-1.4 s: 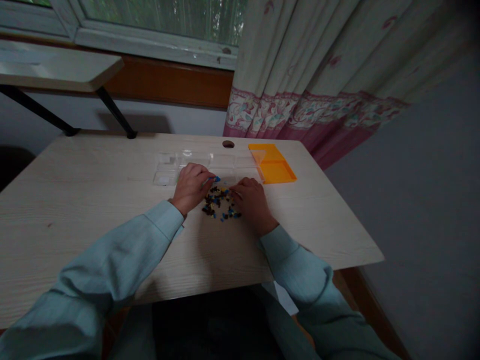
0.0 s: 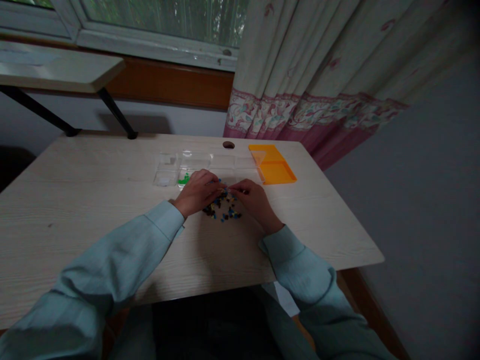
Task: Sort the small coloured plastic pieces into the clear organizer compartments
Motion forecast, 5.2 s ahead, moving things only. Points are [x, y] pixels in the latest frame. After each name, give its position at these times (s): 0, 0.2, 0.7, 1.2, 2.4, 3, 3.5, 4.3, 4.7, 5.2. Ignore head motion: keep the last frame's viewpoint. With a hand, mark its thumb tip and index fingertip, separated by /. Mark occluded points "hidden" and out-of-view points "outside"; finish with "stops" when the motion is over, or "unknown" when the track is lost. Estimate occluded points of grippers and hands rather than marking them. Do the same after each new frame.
small blue plastic piece: [227, 188] [226, 189] [215, 180] hidden hidden hidden hidden hidden hidden hidden
small blue plastic piece: hidden hidden hidden [227, 194] [226, 189] [215, 180] hidden hidden hidden hidden
left hand: [222, 192]/[225, 187] [222, 193]/[222, 190] [214, 181]/[214, 180] [212, 180]/[213, 179] [223, 193]/[224, 188] [215, 182]/[214, 179] [212, 180]/[215, 176] [215, 183]/[220, 179] [219, 189]/[225, 186] [220, 191]/[225, 187]
right hand: [229, 190]/[229, 189] [229, 189]/[227, 189] [229, 195]/[227, 193] [230, 193]/[228, 193] [227, 190]/[225, 190] [240, 197]/[238, 198] [240, 198]/[238, 199] [240, 197]/[237, 199] [241, 198]/[239, 199] [237, 192]/[235, 193]

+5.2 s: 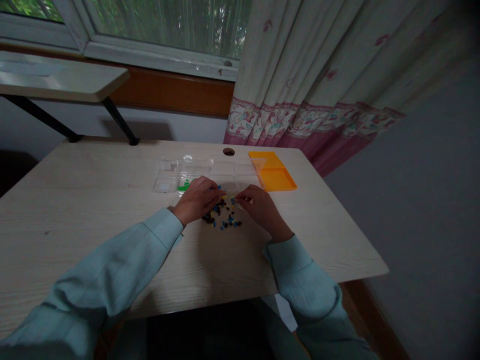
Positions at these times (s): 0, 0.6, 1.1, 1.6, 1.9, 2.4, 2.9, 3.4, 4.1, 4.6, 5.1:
small blue plastic piece: [233, 200] [227, 199] [225, 196] [217, 189] hidden hidden hidden hidden hidden hidden hidden
small blue plastic piece: hidden hidden hidden hidden [234, 201] [234, 200] [227, 198] [225, 198] [214, 184] hidden hidden
left hand: [220, 198]/[225, 194] [223, 202]/[225, 197] [223, 201]/[221, 198] [217, 190]/[216, 189] [216, 188]/[215, 186] [213, 187]/[217, 183] [222, 201]/[226, 195] [222, 201]/[221, 198] [213, 187]/[213, 187] [213, 187]/[213, 187] [216, 190]/[219, 187]
right hand: [237, 199]/[235, 200] [228, 200]/[226, 201] [230, 199]/[226, 200] [236, 203]/[235, 203] [236, 203]/[236, 205] [237, 198]/[235, 200] [230, 198]/[229, 199] [231, 197]/[226, 198] [234, 201]/[235, 200] [235, 200]/[236, 201] [233, 193]/[233, 197]

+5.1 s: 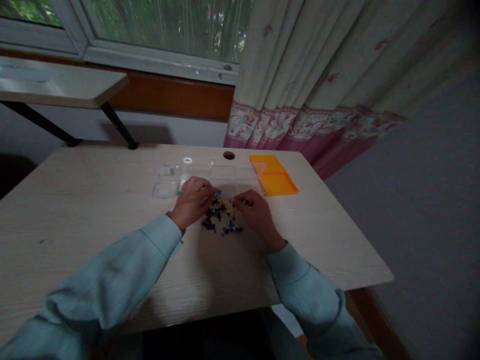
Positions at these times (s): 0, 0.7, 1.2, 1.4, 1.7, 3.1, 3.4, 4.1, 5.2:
small blue plastic piece: [232, 201] [227, 200] [217, 191] hidden hidden hidden hidden hidden hidden
small blue plastic piece: hidden hidden hidden hidden [217, 210] [227, 199] [227, 200] [213, 190] hidden
left hand: [216, 196]/[219, 192] [222, 205]/[225, 199] [215, 192]/[214, 191] [216, 193]/[214, 191] [215, 192]/[214, 189] [222, 205]/[225, 197] [222, 204]/[224, 198] [214, 191]/[212, 191] [211, 191]/[213, 188]
right hand: [233, 199]/[234, 202] [229, 199]/[228, 204] [218, 219]/[217, 215] [218, 218]/[217, 214] [220, 215]/[218, 213] [228, 200]/[226, 201] [228, 200]/[226, 202] [225, 212]/[224, 212] [225, 207]/[222, 207]

